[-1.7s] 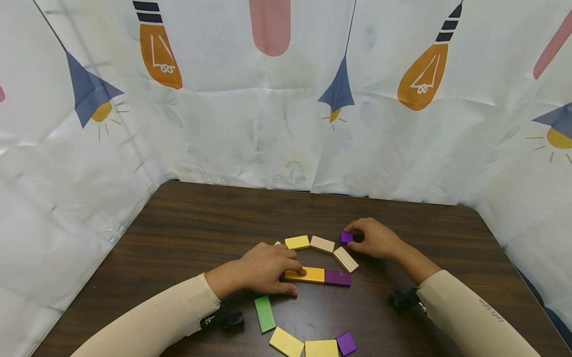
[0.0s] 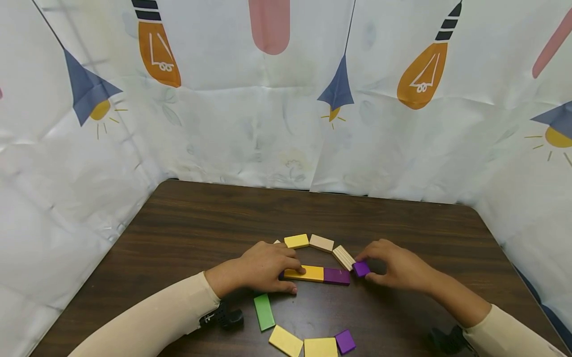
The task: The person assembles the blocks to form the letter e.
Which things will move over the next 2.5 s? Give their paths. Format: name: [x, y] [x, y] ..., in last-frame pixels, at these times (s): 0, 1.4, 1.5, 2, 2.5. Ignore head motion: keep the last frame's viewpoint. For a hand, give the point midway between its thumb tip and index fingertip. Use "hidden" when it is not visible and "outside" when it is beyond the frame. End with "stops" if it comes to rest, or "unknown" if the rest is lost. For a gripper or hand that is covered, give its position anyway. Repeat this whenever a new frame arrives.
small purple cube block: [361, 269] [358, 317] [358, 319] [359, 324] [359, 329]
right hand: [354, 274] [351, 322] [351, 324] [353, 329] [352, 335]

